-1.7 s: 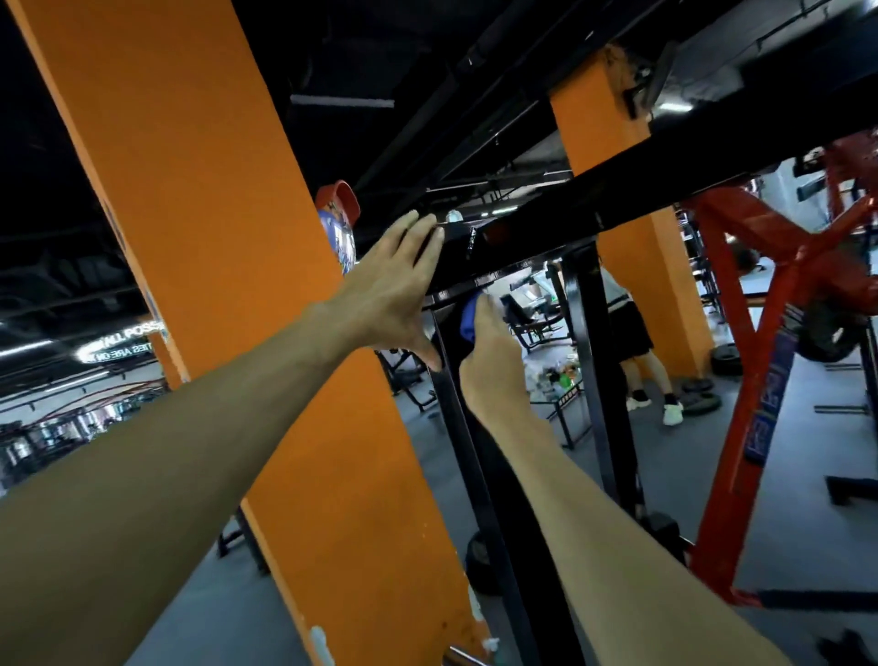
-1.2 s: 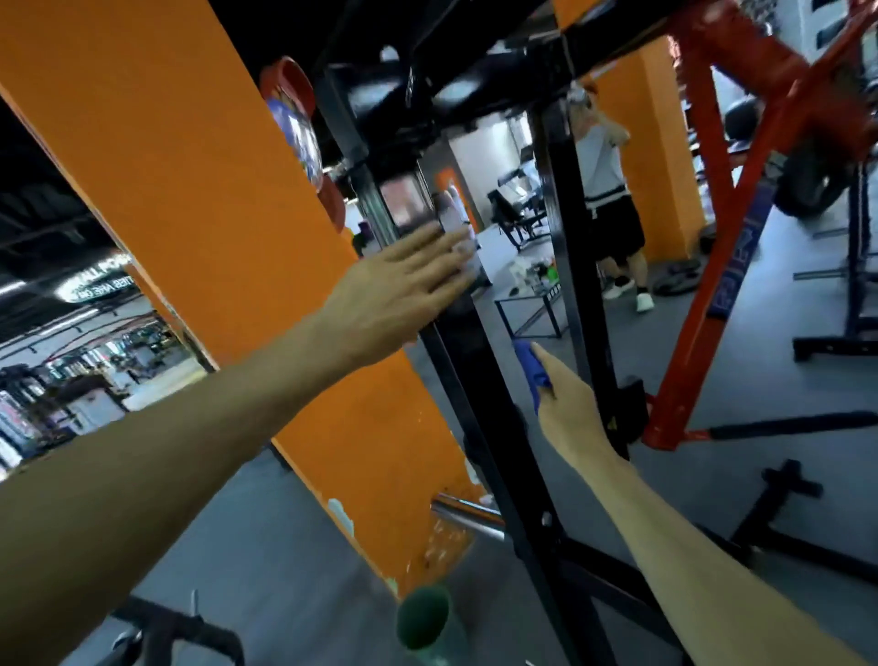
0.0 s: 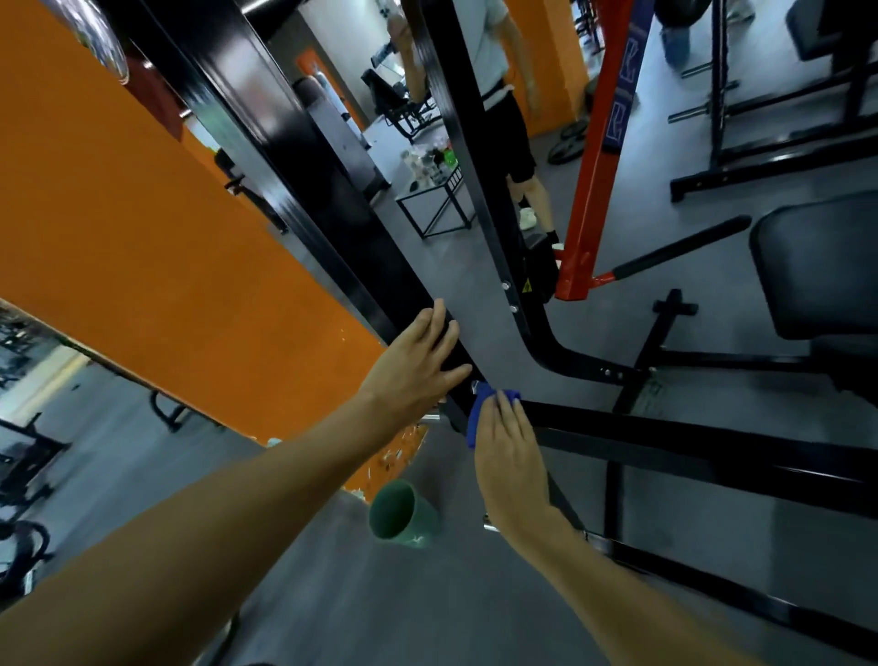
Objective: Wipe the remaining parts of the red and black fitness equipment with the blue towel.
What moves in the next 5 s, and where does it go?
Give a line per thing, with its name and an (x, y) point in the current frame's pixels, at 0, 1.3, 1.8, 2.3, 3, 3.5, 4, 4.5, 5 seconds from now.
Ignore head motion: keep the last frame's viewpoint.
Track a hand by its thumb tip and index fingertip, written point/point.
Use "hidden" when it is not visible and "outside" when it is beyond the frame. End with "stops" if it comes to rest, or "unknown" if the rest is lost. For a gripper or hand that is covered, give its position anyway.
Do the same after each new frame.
blue towel: (483, 409) (506, 460) (510, 462) (507, 455) (571, 535) (599, 574) (580, 539) (576, 544) (573, 555)
left hand: (445, 394)/(480, 351) (451, 427)/(474, 405) (473, 445)/(522, 441) (471, 436)/(524, 445) (505, 461)/(491, 448) (555, 530)/(567, 504) (562, 533)/(563, 517) (573, 532)/(593, 509) (569, 534)/(577, 512)
right hand: (488, 466)/(496, 414) (509, 475)/(517, 439) (495, 494)/(519, 449) (502, 469)/(515, 430) (571, 556)/(578, 524) (600, 585)/(608, 559) (573, 558)/(586, 532) (572, 575)/(579, 545) (561, 572)/(589, 551)

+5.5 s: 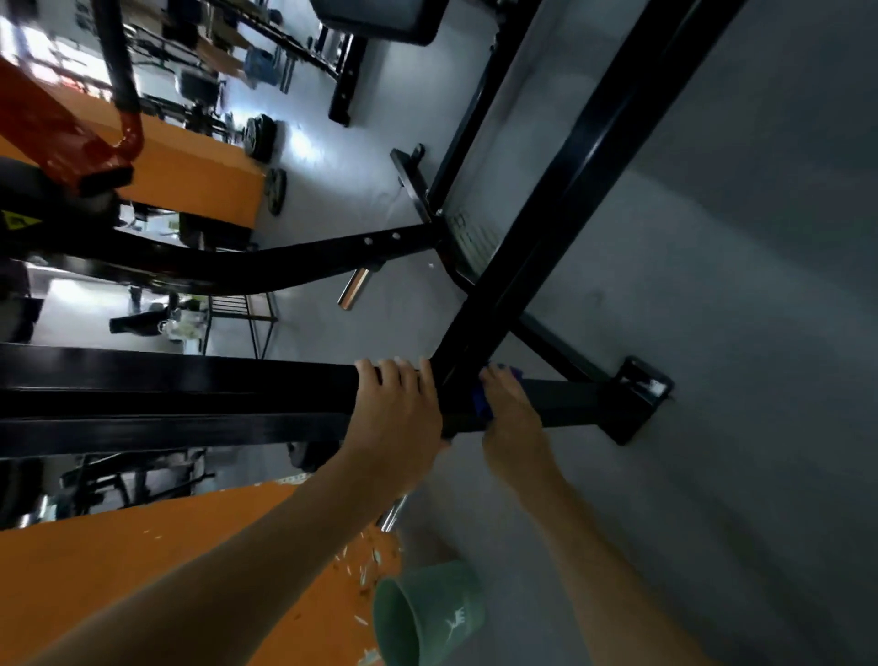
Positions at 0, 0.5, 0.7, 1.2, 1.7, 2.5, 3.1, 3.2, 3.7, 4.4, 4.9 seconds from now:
blue towel: (484, 397) (477, 393) (505, 431) (619, 391) (631, 391) (658, 416) (650, 406) (665, 403) (697, 281) hidden hidden
left hand: (454, 428)/(415, 350) (452, 421)/(413, 364) (447, 440)/(430, 405) (590, 401)/(571, 371) (616, 412)/(582, 380) (604, 422)/(577, 392) (581, 417)/(575, 386) (591, 418)/(579, 388) (661, 312)/(634, 304) unknown
right hand: (494, 419)/(486, 371) (489, 399)/(467, 385) (517, 444)/(497, 403) (632, 407)/(615, 378) (656, 399)/(626, 375) (684, 432)/(653, 405) (667, 414)/(652, 399) (676, 403)/(667, 398) (710, 272)/(692, 266) unknown

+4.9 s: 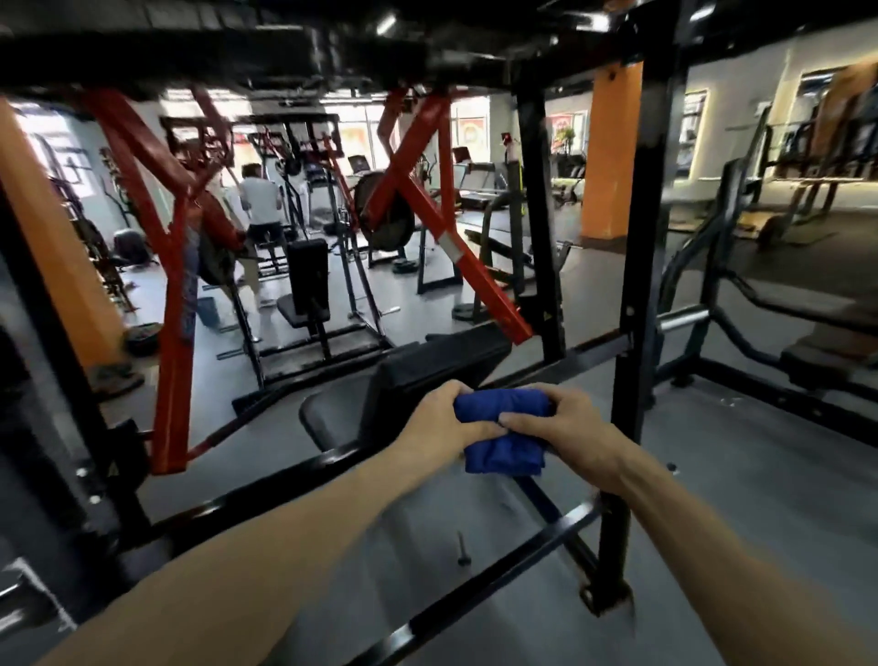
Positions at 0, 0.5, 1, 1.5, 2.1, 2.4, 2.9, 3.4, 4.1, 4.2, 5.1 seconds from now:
blue towel: (503, 430) (500, 266) (612, 160) (666, 92) (649, 9) (646, 8) (641, 11) (651, 37) (650, 46) (644, 43) (664, 59)
left hand: (503, 431)/(476, 412) (490, 255)/(464, 238) (602, 142)/(582, 140) (616, 85)/(605, 43) (619, 77)/(615, 22) (614, 61)/(618, 20) (609, 58)/(621, 18) (591, 120)/(596, 74) (618, 104)/(607, 53) (623, 90)/(607, 57) (665, 152)/(644, 109)
right hand: (499, 421)/(502, 403) (507, 234)/(490, 240) (616, 137)/(594, 148) (660, 77)/(667, 82) (640, 38)/(626, 20) (635, 42)/(623, 22) (633, 38)/(622, 28) (660, 60)/(650, 37) (667, 66)/(653, 46) (647, 71)/(636, 57) (679, 83)/(662, 64)

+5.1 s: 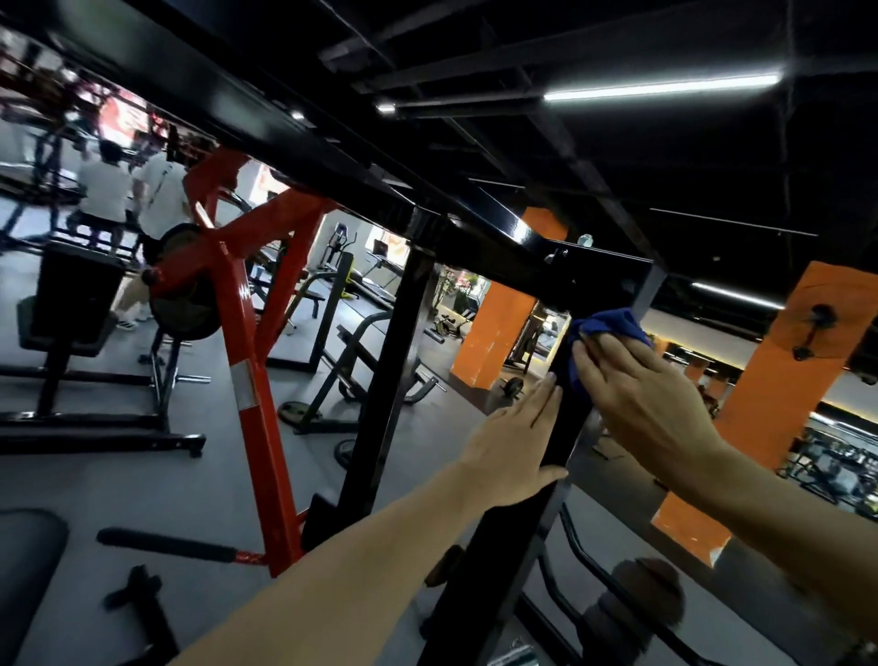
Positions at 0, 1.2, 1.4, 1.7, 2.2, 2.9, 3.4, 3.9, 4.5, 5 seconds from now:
blue towel: (605, 336) outside outside outside outside outside outside outside outside outside
left hand: (564, 467)/(555, 382) outside outside outside outside outside outside outside outside outside
right hand: (616, 386)/(600, 341) outside outside outside outside outside outside outside outside outside

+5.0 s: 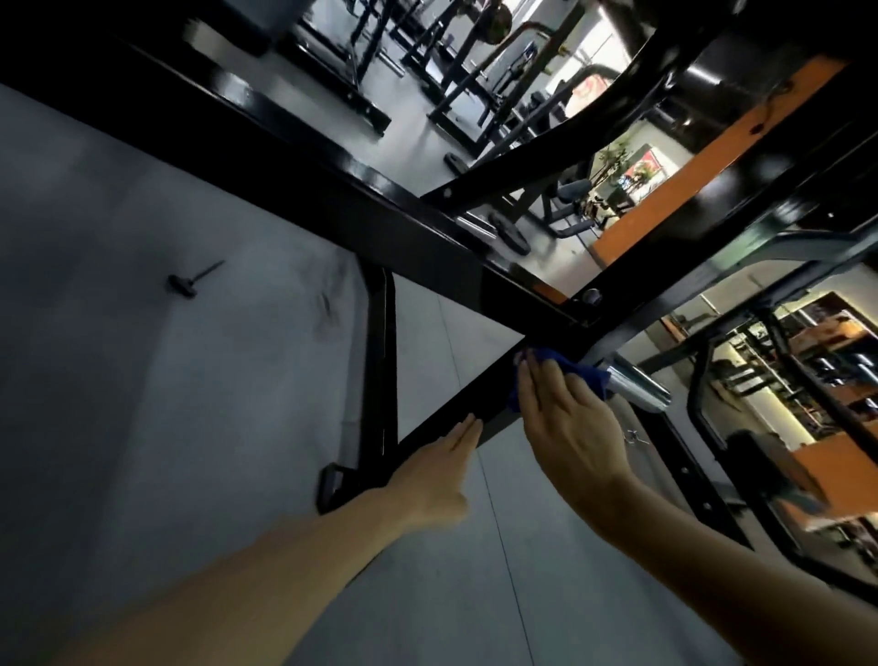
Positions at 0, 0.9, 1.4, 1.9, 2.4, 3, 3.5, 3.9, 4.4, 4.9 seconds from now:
blue towel: (562, 373) (377, 457) (373, 501) (396, 592) (436, 523) (404, 503) (446, 472) (542, 392) (574, 385) (599, 411)
left hand: (452, 496)/(480, 414) (296, 540)/(317, 484) (286, 544)/(312, 497) (327, 533)/(351, 505) (425, 484)/(427, 470) (437, 449)/(458, 450) (481, 448)/(487, 426) (606, 415)/(641, 346) (597, 385)/(608, 323) (622, 366)/(652, 280)
right hand: (552, 411)/(524, 356) (355, 492)/(359, 467) (344, 518)/(348, 489) (413, 575)/(405, 578) (442, 524)/(440, 521) (392, 523)/(397, 490) (447, 483)/(443, 459) (544, 398)/(546, 372) (572, 398)/(576, 371) (601, 423)/(598, 397)

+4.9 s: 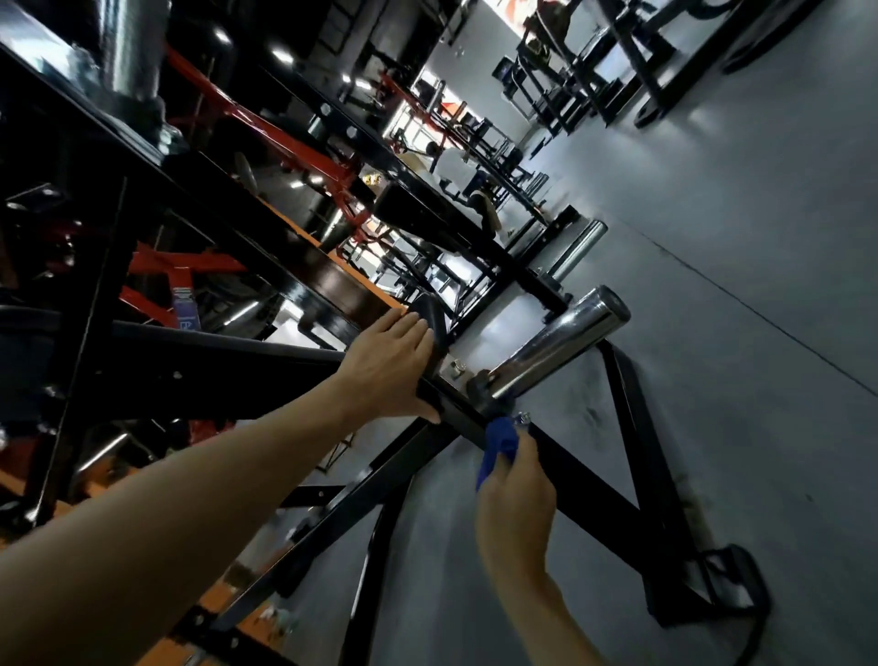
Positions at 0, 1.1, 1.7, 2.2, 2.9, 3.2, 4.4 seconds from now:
blue towel: (498, 445) (424, 350) (411, 348) (511, 381) (521, 370) (494, 341) (181, 160)
left hand: (450, 418)/(436, 323) (345, 341)/(318, 243) (340, 332)/(312, 251) (437, 410)/(429, 347) (438, 411)/(431, 343) (383, 368)/(360, 290) (170, 210)/(40, 104)
right hand: (500, 456)/(508, 422) (428, 362)/(423, 354) (422, 372)/(404, 345) (553, 444)/(504, 382) (572, 428)/(505, 368) (495, 368)/(478, 367) (187, 170)/(190, 184)

